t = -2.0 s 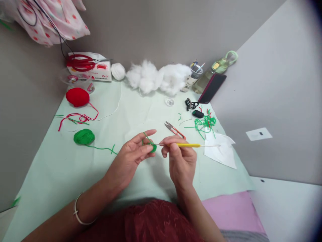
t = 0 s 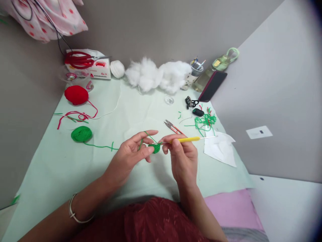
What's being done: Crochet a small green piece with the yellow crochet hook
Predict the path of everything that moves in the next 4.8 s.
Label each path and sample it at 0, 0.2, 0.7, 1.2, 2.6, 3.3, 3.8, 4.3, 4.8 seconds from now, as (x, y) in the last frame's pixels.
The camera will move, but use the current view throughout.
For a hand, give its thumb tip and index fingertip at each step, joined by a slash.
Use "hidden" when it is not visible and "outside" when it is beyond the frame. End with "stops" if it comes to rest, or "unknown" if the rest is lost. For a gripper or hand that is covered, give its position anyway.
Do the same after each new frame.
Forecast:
yellow crochet hook: (187, 140) (188, 143) (182, 171) (174, 166) (170, 173) (189, 140) (169, 178) (167, 173) (188, 142)
right hand: (172, 139)/(164, 142) (172, 142)/(163, 144) (164, 154)/(156, 149) (160, 150)/(154, 145) (160, 152)/(152, 147) (176, 140)/(166, 143) (161, 155)/(152, 152) (159, 152)/(153, 147) (171, 141)/(163, 143)

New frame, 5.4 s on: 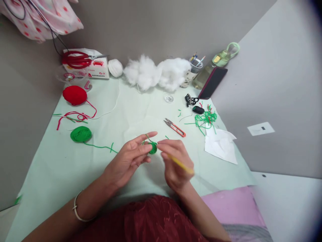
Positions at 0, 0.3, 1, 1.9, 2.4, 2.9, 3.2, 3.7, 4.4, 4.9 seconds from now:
yellow crochet hook: (182, 165) (183, 149) (186, 138) (182, 148) (182, 143) (189, 140) (189, 156) (192, 159) (190, 148) (187, 141)
right hand: (164, 151)/(156, 147) (163, 145)/(157, 144) (172, 139)/(164, 140) (164, 144)/(156, 143) (169, 141)/(161, 142) (174, 142)/(164, 144) (169, 152)/(161, 148) (168, 151)/(160, 148) (170, 145)/(162, 143) (173, 140)/(167, 141)

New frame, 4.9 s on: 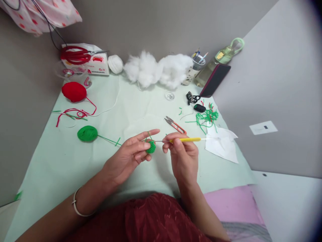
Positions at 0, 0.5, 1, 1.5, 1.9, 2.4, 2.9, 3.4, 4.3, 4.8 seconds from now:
yellow crochet hook: (189, 140) (186, 138) (187, 138) (179, 169) (185, 156) (182, 164) (189, 142) (190, 151) (185, 150) (183, 138)
left hand: (155, 143)/(160, 132) (159, 144)/(159, 132) (156, 142)/(159, 134) (156, 141)/(153, 128) (153, 139)/(151, 126) (154, 141)/(152, 128) (155, 143)/(158, 131) (154, 144)/(155, 131) (157, 145)/(158, 132) (156, 150)/(163, 135)
right hand: (174, 138)/(168, 139) (172, 138)/(166, 139) (175, 136)/(168, 139) (161, 153)/(153, 148) (165, 148)/(157, 144) (161, 151)/(154, 144) (175, 141)/(166, 142) (171, 147)/(162, 144) (167, 145)/(160, 144) (177, 136)/(171, 141)

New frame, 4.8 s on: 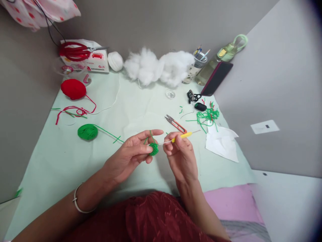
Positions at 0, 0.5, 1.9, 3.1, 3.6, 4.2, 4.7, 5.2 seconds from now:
yellow crochet hook: (183, 136) (191, 143) (186, 149) (187, 137) (191, 153) (186, 146) (193, 143) (185, 143)
small green crochet piece: (153, 149) (155, 150) (156, 145) (158, 146) (153, 144) (155, 145) (149, 144) (157, 148)
left hand: (156, 148)/(163, 133) (158, 145)/(162, 130) (159, 140)/(160, 130) (156, 144)/(158, 131) (155, 144)/(156, 131) (158, 143)/(158, 130) (153, 141)/(158, 134) (161, 148)/(162, 133)
right hand: (178, 135)/(171, 139) (177, 141)/(170, 142) (169, 141)/(161, 140) (178, 135)/(171, 138) (170, 147)/(160, 147) (167, 142)/(160, 140) (178, 140)/(171, 140) (170, 142)/(163, 141)

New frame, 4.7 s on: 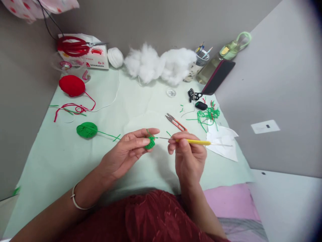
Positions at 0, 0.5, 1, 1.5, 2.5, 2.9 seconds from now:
yellow crochet hook: (195, 142) (187, 142) (194, 143) (200, 146) (188, 143) (171, 135)
small green crochet piece: (150, 143) (158, 147) (156, 146) (156, 145) (159, 152) (152, 147)
left hand: (154, 140)/(159, 132) (162, 146)/(163, 132) (159, 141)/(160, 140) (157, 139)/(157, 140) (161, 146)/(161, 133) (155, 137)/(155, 128)
right hand: (180, 139)/(172, 139) (172, 140)/(164, 140) (176, 138)/(169, 137) (181, 142)/(175, 141) (172, 142)/(165, 142) (157, 137)/(150, 138)

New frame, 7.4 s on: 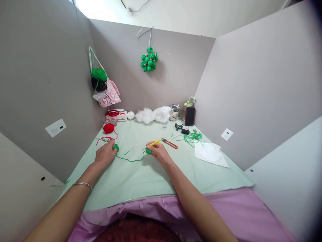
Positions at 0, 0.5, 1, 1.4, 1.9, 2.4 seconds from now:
yellow crochet hook: (155, 143) (156, 142) (166, 155) (182, 163) (185, 169) (180, 170)
small green crochet piece: (149, 151) (150, 149) (160, 169) (166, 172) (165, 169) (163, 172)
green yarn skein: (115, 148) (120, 147) (122, 149) (124, 153) stops
right hand: (148, 142)/(145, 142) (148, 145)/(149, 145) (157, 160)/(159, 163) (167, 163)/(168, 165) (168, 162)/(168, 164) (167, 167)/(163, 166)

